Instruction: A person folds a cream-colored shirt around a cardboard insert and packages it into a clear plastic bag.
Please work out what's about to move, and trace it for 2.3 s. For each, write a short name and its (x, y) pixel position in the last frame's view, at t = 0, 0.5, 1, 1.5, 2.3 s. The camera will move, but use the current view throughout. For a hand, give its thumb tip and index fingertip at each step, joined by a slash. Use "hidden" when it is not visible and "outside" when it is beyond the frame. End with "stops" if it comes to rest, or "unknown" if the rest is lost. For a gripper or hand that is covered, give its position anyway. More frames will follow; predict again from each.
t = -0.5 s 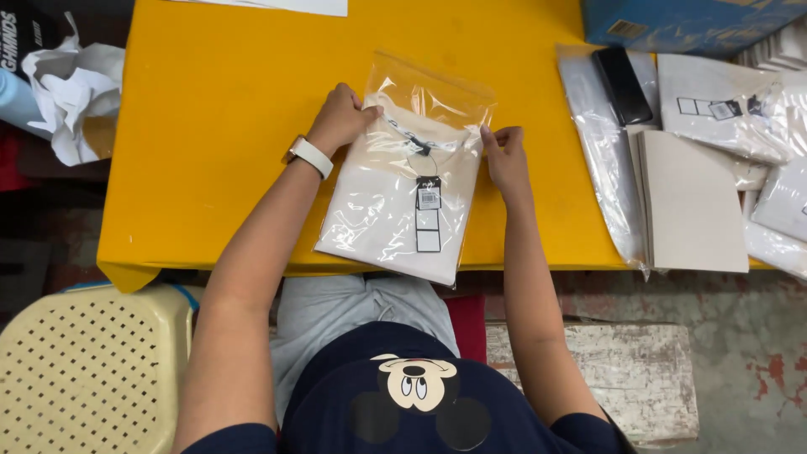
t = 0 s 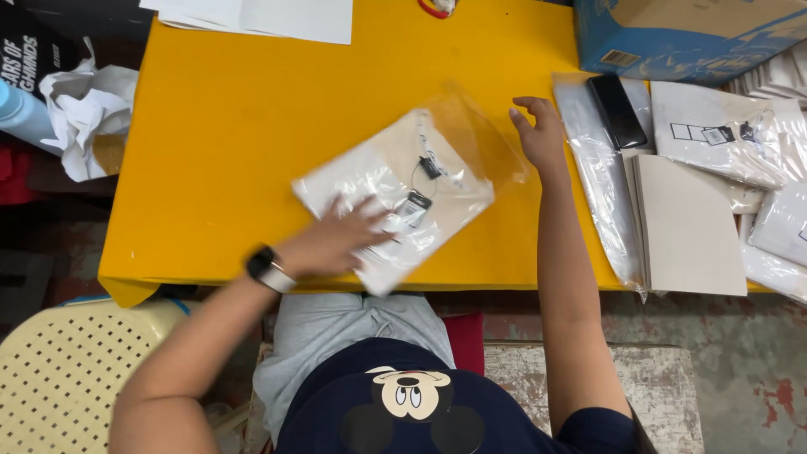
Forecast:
cream shirt in clear plastic bag: (406, 192) (391, 175) (400, 199) (405, 181) (403, 142)
left hand: (366, 265)/(395, 232) (325, 139)/(325, 113) (325, 152)/(305, 162) (366, 84)/(358, 101) (334, 183)/(343, 156)
right hand: (509, 111)/(511, 100) (410, 203)/(410, 177) (505, 220)/(499, 206) (484, 116)/(466, 122) (475, 202)/(455, 190)

